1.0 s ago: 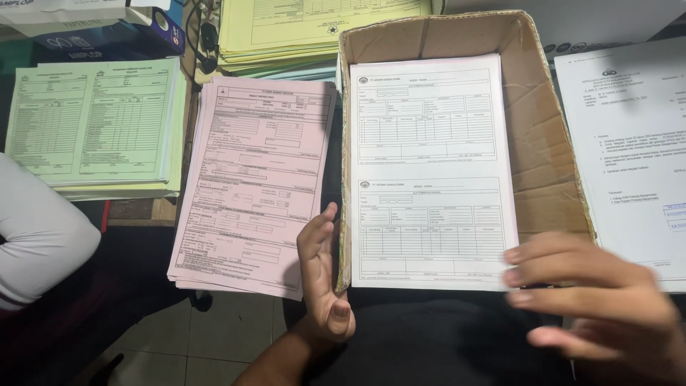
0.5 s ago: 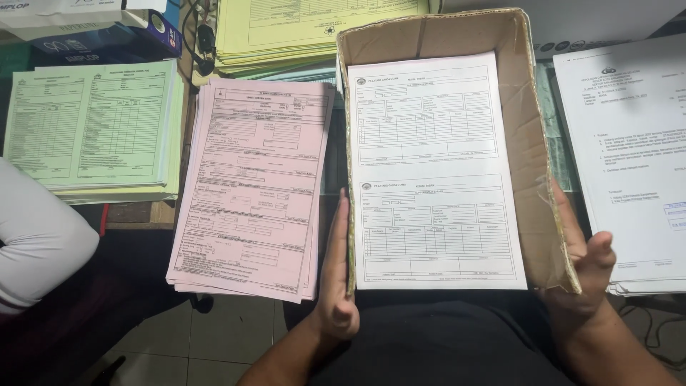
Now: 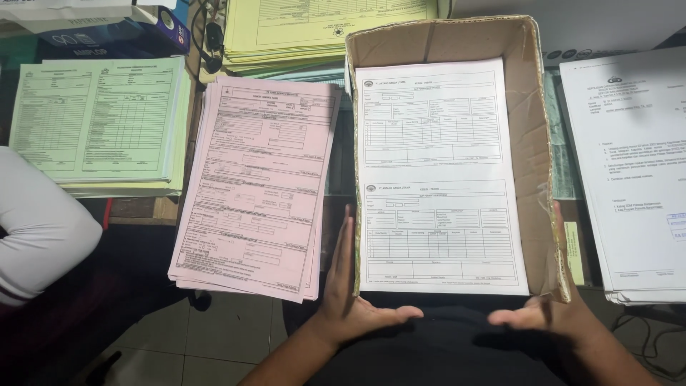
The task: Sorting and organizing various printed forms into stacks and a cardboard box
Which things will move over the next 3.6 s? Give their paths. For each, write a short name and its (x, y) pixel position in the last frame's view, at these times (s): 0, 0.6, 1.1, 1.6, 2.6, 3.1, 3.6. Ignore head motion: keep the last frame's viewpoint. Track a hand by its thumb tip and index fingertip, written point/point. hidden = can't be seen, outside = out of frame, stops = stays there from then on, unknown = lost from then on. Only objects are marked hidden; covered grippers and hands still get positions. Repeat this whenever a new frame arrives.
white letter with blue stamp: (640, 169) (640, 169) (640, 169) (640, 169) (674, 154) (651, 150) (633, 146)
left hand: (418, 313)/(347, 220) (410, 296)/(346, 222) (403, 286)/(347, 225) (407, 324)/(339, 229) (324, 234)/(312, 206) (326, 235)/(309, 208) (309, 249)/(306, 210)
right hand: (501, 319)/(555, 214) (485, 303)/(560, 210) (495, 299)/(558, 209) (530, 326)/(546, 217) (608, 188)/(633, 166) unknown

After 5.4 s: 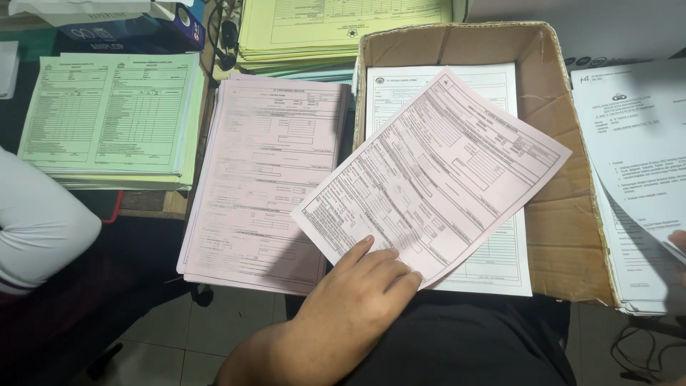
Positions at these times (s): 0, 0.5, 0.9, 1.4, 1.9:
pink printed form: (432, 178) (448, 183) (469, 200) (458, 217) (454, 201)
white letter with blue stamp: hidden hidden hidden (563, 190) (521, 179)
left hand: (389, 291)/(412, 282) (455, 295)/(483, 279) (502, 338)/(540, 323) (416, 295)/(443, 298) (434, 285)/(444, 298)

